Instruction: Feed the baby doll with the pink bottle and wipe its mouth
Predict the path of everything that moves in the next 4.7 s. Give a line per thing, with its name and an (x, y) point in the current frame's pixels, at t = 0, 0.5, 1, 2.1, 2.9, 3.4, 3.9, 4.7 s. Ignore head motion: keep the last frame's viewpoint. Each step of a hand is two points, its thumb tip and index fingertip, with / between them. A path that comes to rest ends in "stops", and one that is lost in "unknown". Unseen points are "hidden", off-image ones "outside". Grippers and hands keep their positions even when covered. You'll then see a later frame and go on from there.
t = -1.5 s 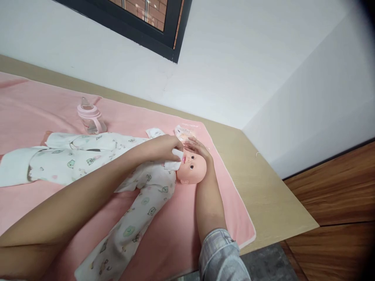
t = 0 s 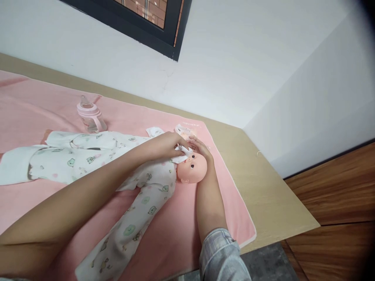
white tissue: (183, 154) (184, 154) (179, 151) (177, 159) (181, 152) (184, 155) (184, 154) (170, 129)
left hand: (183, 154)/(187, 155) (184, 154)/(186, 154) (177, 153)/(179, 154) (178, 157)/(174, 158) (181, 151)/(183, 153) (182, 153)/(188, 155) (182, 151)/(187, 154) (171, 131)/(172, 129)

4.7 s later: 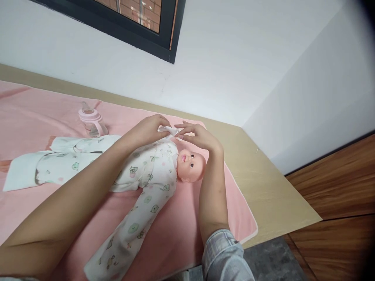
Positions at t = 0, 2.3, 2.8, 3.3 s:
white tissue: (169, 130) (185, 132) (185, 132) hidden
pink baby bottle: (93, 122) (93, 120) (140, 107) (171, 123)
clear bottle cap: hidden (207, 147) (209, 120) (186, 111)
left hand: (169, 132)/(171, 130) (98, 125)/(94, 116) (145, 115)/(142, 91) (177, 135)/(177, 103)
right hand: (179, 138)/(178, 138) (203, 150)/(212, 143) (205, 121)/(214, 114) (175, 121)/(192, 95)

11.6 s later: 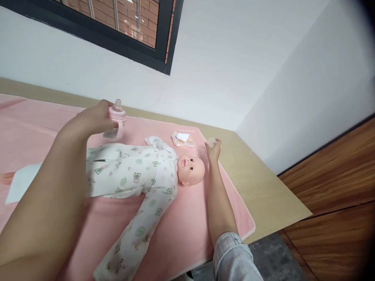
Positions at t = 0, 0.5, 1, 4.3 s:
pink baby bottle: (115, 121) (106, 127) (98, 132) (103, 133)
clear bottle cap: (212, 142) (209, 148) (206, 154) (210, 153)

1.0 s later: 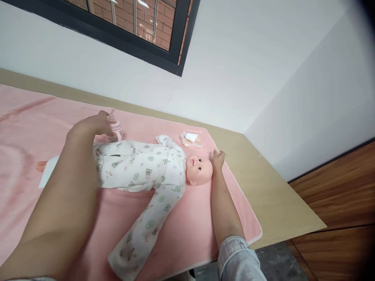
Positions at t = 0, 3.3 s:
left hand: (122, 134)/(109, 115) (191, 124)/(186, 126)

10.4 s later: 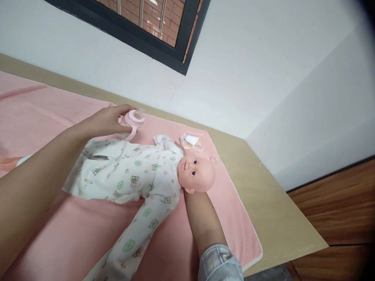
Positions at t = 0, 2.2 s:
left hand: (133, 126)/(137, 114) (209, 158)/(197, 158)

